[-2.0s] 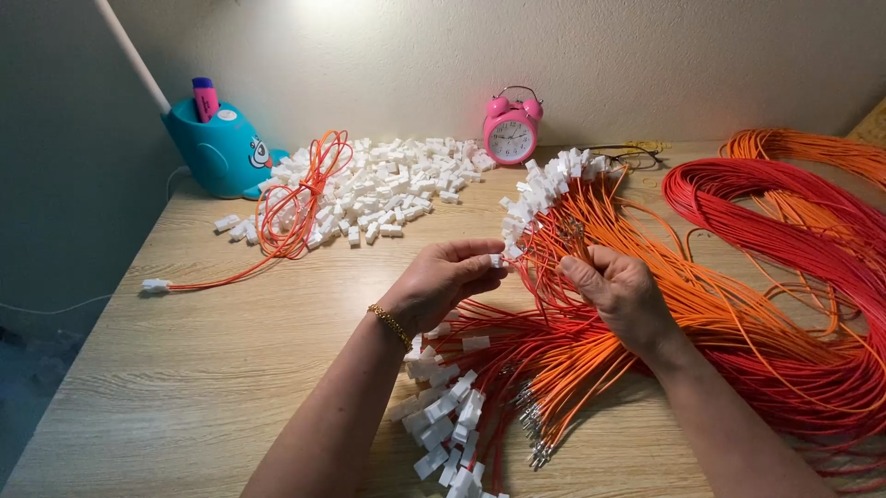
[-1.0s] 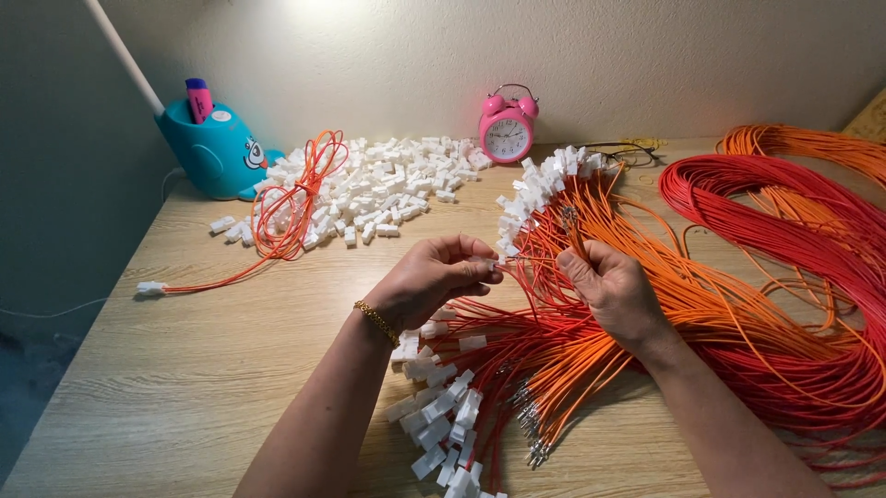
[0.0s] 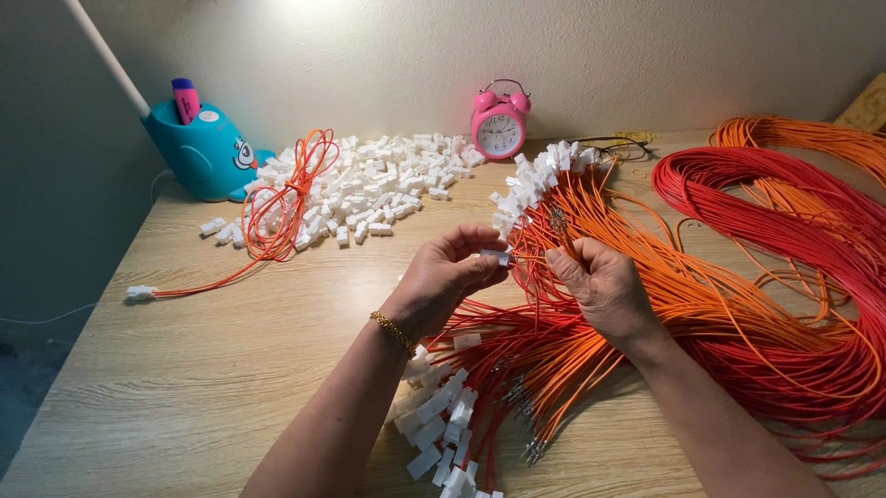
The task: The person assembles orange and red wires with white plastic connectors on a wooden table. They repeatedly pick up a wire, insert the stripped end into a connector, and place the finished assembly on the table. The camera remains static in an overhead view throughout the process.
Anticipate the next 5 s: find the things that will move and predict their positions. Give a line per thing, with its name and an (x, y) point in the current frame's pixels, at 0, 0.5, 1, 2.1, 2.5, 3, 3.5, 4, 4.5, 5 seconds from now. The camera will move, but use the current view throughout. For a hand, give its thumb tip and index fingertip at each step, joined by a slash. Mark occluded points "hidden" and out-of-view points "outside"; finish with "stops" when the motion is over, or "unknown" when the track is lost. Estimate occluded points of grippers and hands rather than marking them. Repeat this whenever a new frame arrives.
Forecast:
white connector on a red wire: (496, 257) (498, 257) (502, 259) (505, 260) (508, 260) (509, 261) (507, 262) (505, 262) (509, 267) (512, 265)
left hand: (499, 259)/(497, 233) (502, 261)/(502, 235) (503, 262)/(508, 241) (506, 264)/(510, 245) stops
right hand: (552, 257)/(552, 275) (538, 261)/(541, 274) (533, 262)/(537, 275) (540, 264)/(543, 277) stops

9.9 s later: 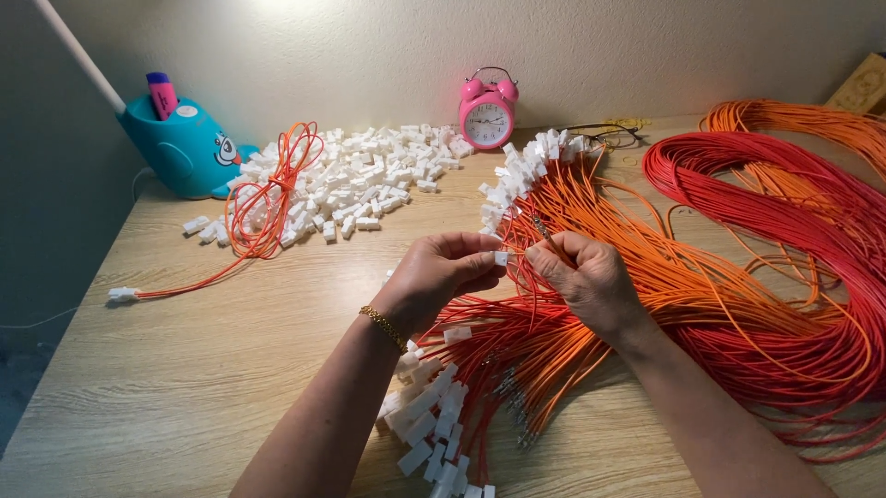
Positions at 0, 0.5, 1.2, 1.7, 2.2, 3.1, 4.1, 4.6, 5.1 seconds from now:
white connector on a red wire: (500, 257) (502, 257) (505, 259) (506, 257) (456, 247) (465, 229) stops
small bunch of orange wires with metal tips: (551, 242) (550, 246) (549, 251) (546, 248) (550, 243) (532, 226) (611, 380) (633, 400) (647, 434)
large bundle of orange wires with metal tips: (559, 360) (559, 360) (559, 360) (559, 360) (559, 360) (559, 360) (564, 362) (588, 383) (607, 416)
left hand: (496, 258)/(499, 245) (497, 257)/(500, 243) (501, 260)/(502, 245) (501, 259)/(502, 244) (456, 247)/(456, 234) (500, 320)/(493, 289) (497, 321)/(493, 295) (527, 386)/(507, 305) (501, 382)/(520, 293)
right hand: (526, 254)/(527, 264) (526, 254)/(532, 268) (526, 257)/(536, 276) (528, 250)/(529, 273) (529, 245)/(521, 256) (525, 238)/(526, 253) (600, 351)/(590, 327) (593, 356)/(599, 349) (603, 375)/(590, 372)

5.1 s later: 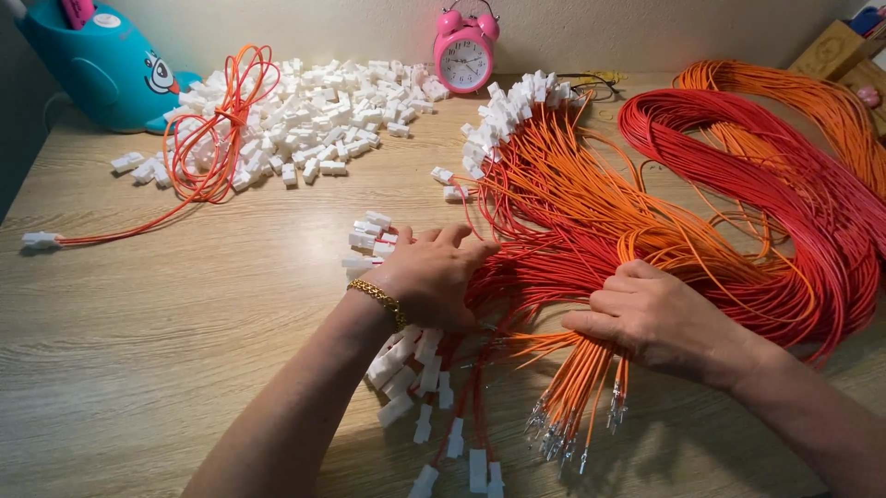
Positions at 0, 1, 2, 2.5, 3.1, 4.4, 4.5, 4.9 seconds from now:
large bundle of orange wires with metal tips: (588, 360) (610, 271) (633, 236) (636, 211) (747, 112) (595, 362) (590, 338) (554, 422)
bundle of red wires with white connectors: (436, 307) (432, 308) (434, 304) (435, 302) (442, 289) (467, 278) (447, 282) (446, 278)
left hand: (480, 331)/(500, 243) (490, 306)/(500, 312) (542, 344)/(518, 341) (538, 302)/(542, 303) (586, 357)/(634, 245) (550, 472)/(569, 425) (529, 491)/(521, 432) (414, 395)/(416, 382)
right hand: (581, 323)/(568, 320) (608, 277)/(582, 269) (626, 246)/(607, 230) (639, 193)/(605, 194) (685, 137)/(689, 179) (560, 383)/(553, 357) (566, 368)/(546, 325) (530, 419)/(529, 412)

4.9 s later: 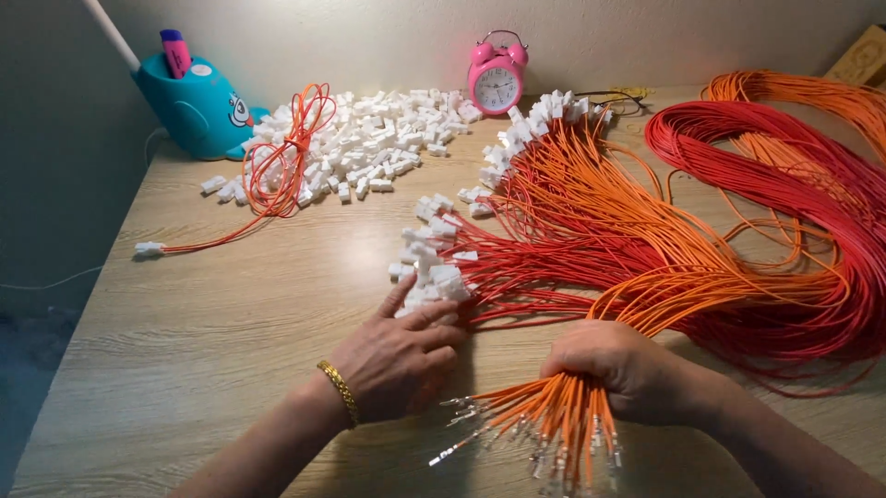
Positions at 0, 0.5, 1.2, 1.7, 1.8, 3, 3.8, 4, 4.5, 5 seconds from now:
small bunch of orange wires with metal tips: hidden (564, 442) (511, 171) (480, 172) (477, 175) (482, 178) (493, 169) stops
large bundle of orange wires with metal tips: (565, 397) (524, 408) (561, 318) stops
white connector on a red wire: hidden hidden hidden hidden (432, 215) (443, 193) stops
left hand: (442, 377)/(444, 366) (439, 385)/(453, 375) (441, 194)/(431, 176) (446, 207)/(448, 196) (442, 215)/(447, 207) (454, 194)/(450, 182) (452, 187)/(452, 184) (447, 181)/(449, 187) (443, 176)/(447, 199) (442, 175)/(445, 198)
right hand: (544, 396)/(545, 391) (539, 425)/(505, 386) (505, 180)/(516, 211) (477, 190)/(481, 199) (473, 189)/(476, 200) (472, 189)/(480, 204) (477, 183)/(486, 190) (474, 182)/(485, 196) (477, 184)/(492, 201) (479, 188)/(500, 205)

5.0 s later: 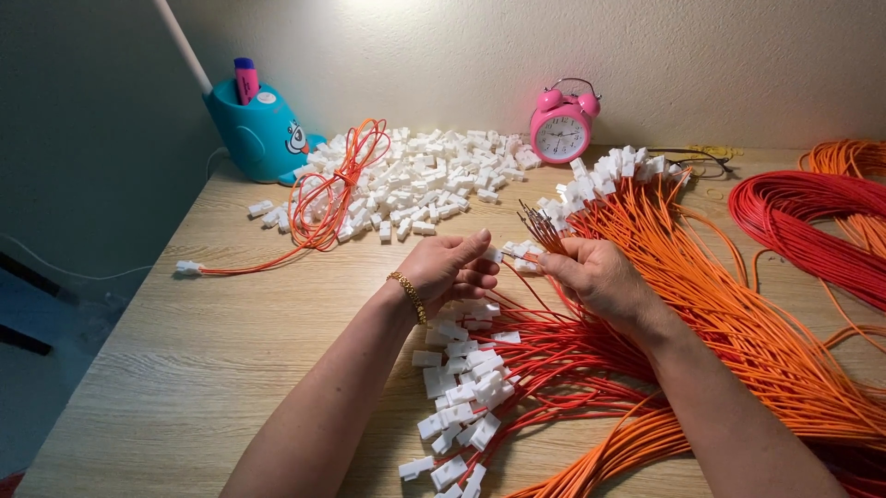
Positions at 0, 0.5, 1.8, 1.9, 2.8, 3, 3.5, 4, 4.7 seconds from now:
white connector on a red wire: (491, 255) (492, 254) (499, 255) (499, 256) (505, 254) (504, 253) (504, 253) (507, 255) (514, 256)
left hand: (491, 231)/(491, 254) (494, 231)/(495, 252) (502, 237)/(502, 251) (502, 237)/(503, 250) (501, 247)/(509, 251) (497, 245)/(506, 249) (496, 244)/(506, 250) (500, 246)/(510, 253) (509, 248)/(518, 256)
right hand: (530, 256)/(553, 279) (532, 257)/(552, 280) (529, 254)/(538, 265) (531, 249)/(537, 264) (532, 252)/(540, 265) (532, 251)/(541, 264) (536, 258)/(542, 264) (540, 258)/(548, 266) (535, 258)/(539, 266)

